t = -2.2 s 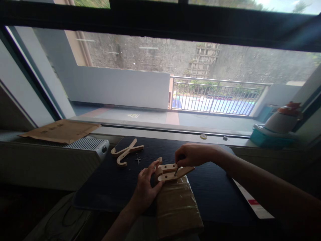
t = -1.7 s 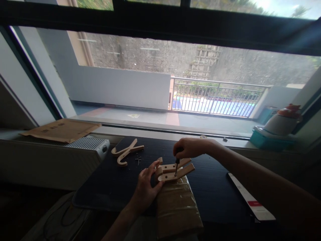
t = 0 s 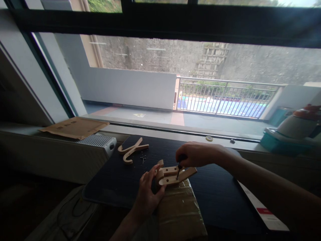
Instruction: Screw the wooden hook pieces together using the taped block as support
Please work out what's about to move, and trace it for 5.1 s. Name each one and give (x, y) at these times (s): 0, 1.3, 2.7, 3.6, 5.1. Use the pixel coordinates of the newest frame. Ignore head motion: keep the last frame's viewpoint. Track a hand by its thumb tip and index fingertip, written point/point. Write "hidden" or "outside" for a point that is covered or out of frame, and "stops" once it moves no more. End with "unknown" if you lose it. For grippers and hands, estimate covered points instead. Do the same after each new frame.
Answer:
right hand: (182, 167)/(180, 166) (181, 163)/(177, 162) (183, 163)/(178, 159) (185, 161)/(178, 162) (184, 160)/(179, 160)

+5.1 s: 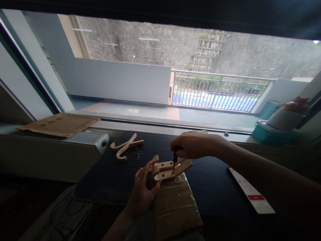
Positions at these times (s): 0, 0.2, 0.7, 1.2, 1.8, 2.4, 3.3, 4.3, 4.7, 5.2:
small black-handled screwdriver: (175, 159) (176, 159) (176, 159) (176, 160) (175, 159) (174, 160) (174, 160) (184, 169) (183, 177) (183, 178)
right hand: (179, 155)/(174, 155) (182, 153)/(178, 157) (182, 154)/(178, 155) (179, 152)/(179, 156) (179, 152)/(177, 156) (181, 153)/(176, 158) (179, 153)/(174, 157) (190, 173)/(186, 173) (191, 185)/(183, 176) (190, 186)/(182, 175)

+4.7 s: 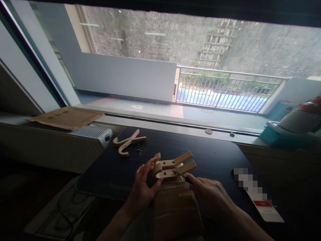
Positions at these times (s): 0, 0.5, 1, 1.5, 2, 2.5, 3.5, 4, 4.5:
small black-handled screwdriver: (185, 177) (185, 177) (184, 162) (179, 163) (177, 164) stops
right hand: (193, 186)/(185, 175) (192, 186)/(184, 175) (187, 164)/(184, 164) (180, 161)/(181, 164) (179, 161)/(178, 163) (178, 160)/(177, 158) (180, 160)/(177, 161) (181, 161)/(175, 160) (179, 160)/(177, 158)

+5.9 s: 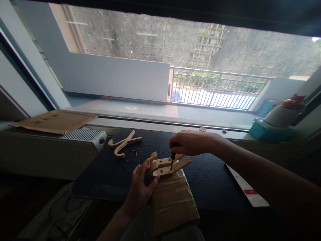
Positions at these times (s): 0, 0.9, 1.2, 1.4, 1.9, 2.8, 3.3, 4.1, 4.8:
right hand: (175, 151)/(174, 153) (177, 150)/(172, 149) (177, 149)/(173, 152) (175, 148)/(174, 150) (177, 149)/(171, 151) (172, 150)/(166, 149) (174, 150)/(170, 147) stops

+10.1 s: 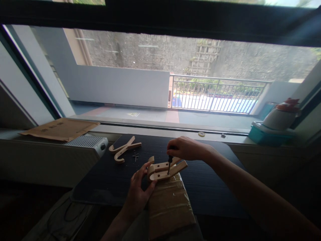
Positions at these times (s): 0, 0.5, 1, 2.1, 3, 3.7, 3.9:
right hand: (167, 154)/(169, 154) (171, 153)/(167, 156) (171, 154)/(169, 154) (173, 155)/(168, 157) stops

